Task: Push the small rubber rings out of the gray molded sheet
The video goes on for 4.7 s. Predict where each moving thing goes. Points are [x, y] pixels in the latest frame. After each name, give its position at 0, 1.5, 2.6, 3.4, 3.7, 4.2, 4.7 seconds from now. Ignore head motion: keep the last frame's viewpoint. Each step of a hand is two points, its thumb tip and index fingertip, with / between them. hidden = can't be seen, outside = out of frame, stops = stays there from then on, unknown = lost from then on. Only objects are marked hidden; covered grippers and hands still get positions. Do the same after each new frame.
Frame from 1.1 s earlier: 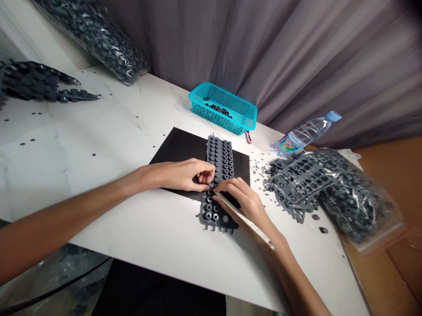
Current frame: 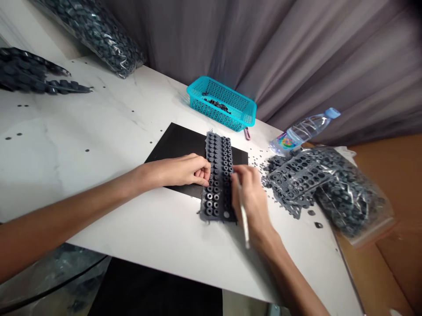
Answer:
thin white stick tool: [243, 211] [249, 209] [239, 220] [282, 191] [253, 199] [264, 196] [266, 202]
gray molded sheet of rubber rings: [218, 177] [219, 182] [219, 183] [220, 186] stops
left hand: [208, 185]/[204, 183] [209, 180]/[215, 179] [209, 180]/[215, 179] [210, 184]/[214, 182] stops
right hand: [236, 176]/[235, 167] [225, 188]/[222, 186] [220, 187]/[218, 179] [277, 178]/[276, 165] [257, 182]/[245, 163] [269, 184]/[260, 172] [244, 180]/[243, 177]

